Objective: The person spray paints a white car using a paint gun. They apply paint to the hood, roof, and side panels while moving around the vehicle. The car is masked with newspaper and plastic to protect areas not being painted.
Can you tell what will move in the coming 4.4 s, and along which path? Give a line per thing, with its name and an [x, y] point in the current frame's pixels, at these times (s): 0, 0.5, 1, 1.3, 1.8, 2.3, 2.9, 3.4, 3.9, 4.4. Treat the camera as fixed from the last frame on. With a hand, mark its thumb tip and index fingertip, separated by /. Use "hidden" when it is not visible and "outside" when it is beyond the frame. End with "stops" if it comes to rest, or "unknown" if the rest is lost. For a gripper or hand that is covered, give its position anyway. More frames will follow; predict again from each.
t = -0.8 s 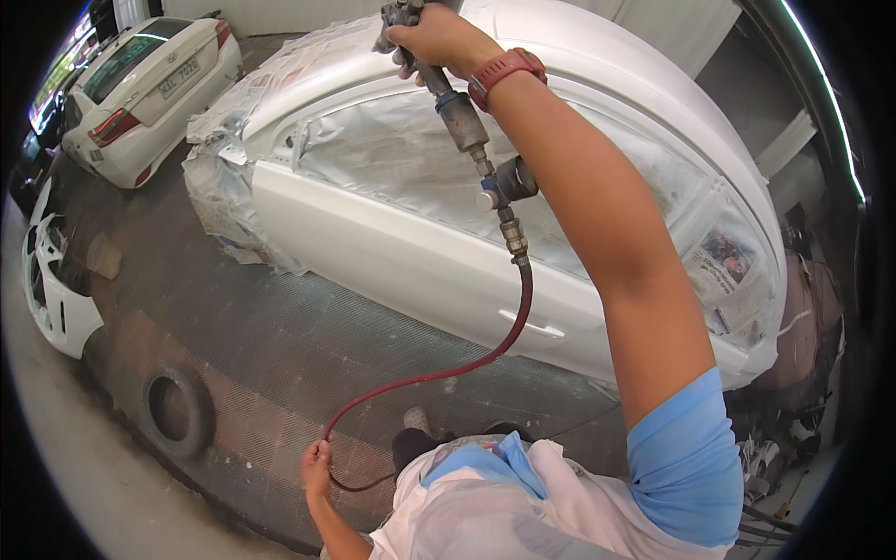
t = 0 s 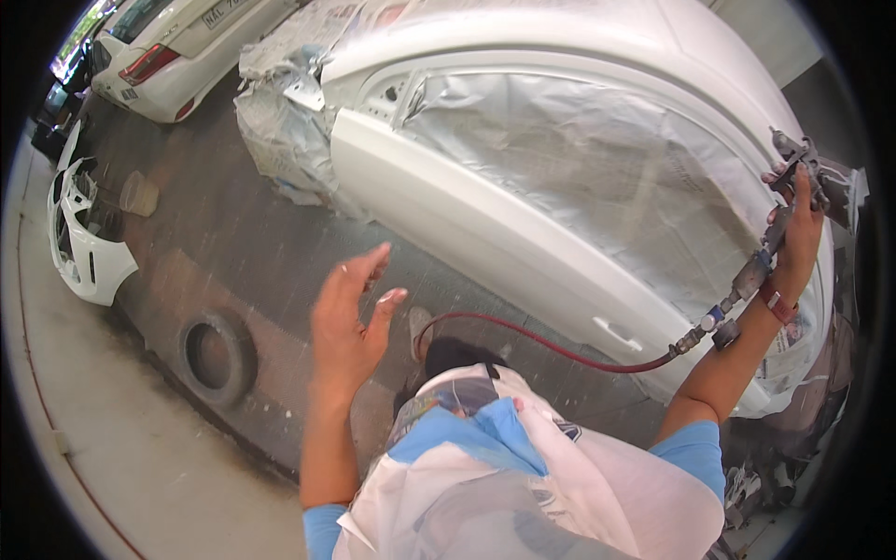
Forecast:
paint spray gun with cup: [794, 182] [735, 97] outside [301, 50] [424, 54] [307, 125] outside outside [823, 184] [470, 79]
red air hose: [539, 339] [500, 339] [337, 320] [284, 279] [269, 295] [273, 289] [279, 282] [328, 308] [464, 350] [415, 337]
left hand: [399, 302]/[380, 262] [241, 229]/[232, 182] [55, 222]/[66, 191] [57, 208]/[66, 182] [70, 179]/[77, 155] [249, 200]/[261, 194] [299, 329]/[309, 326] [306, 321]/[314, 321] [360, 313]/[361, 316] [333, 308]/[330, 307]
right hand: [797, 165]/[787, 160] [725, 72]/[719, 78] [396, 8]/[402, 6] [280, 58]/[298, 65] [402, 52]/[417, 75] [286, 134]/[313, 117] outside/[310, 13] outside/[424, 1] [801, 148]/[791, 162] [435, 94]/[465, 79]

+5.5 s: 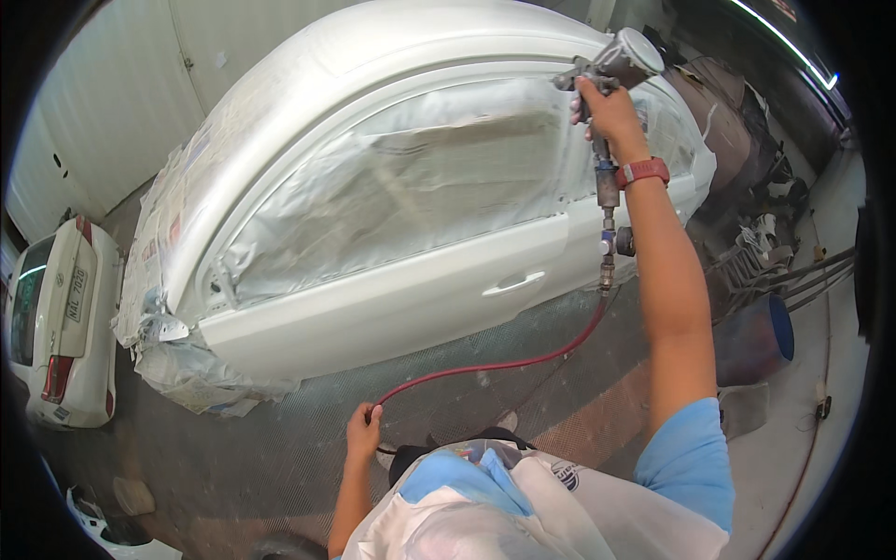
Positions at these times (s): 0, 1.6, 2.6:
paint spray gun with cup: [599, 87] [732, 161] [656, 265]
red air hose: [497, 365] [691, 257] [589, 439]
left hand: [378, 409]/[376, 415] [599, 327]/[590, 337] [536, 537]/[531, 536]
right hand: [578, 79]/[573, 92] [727, 153]/[723, 158] [664, 250]/[641, 254]

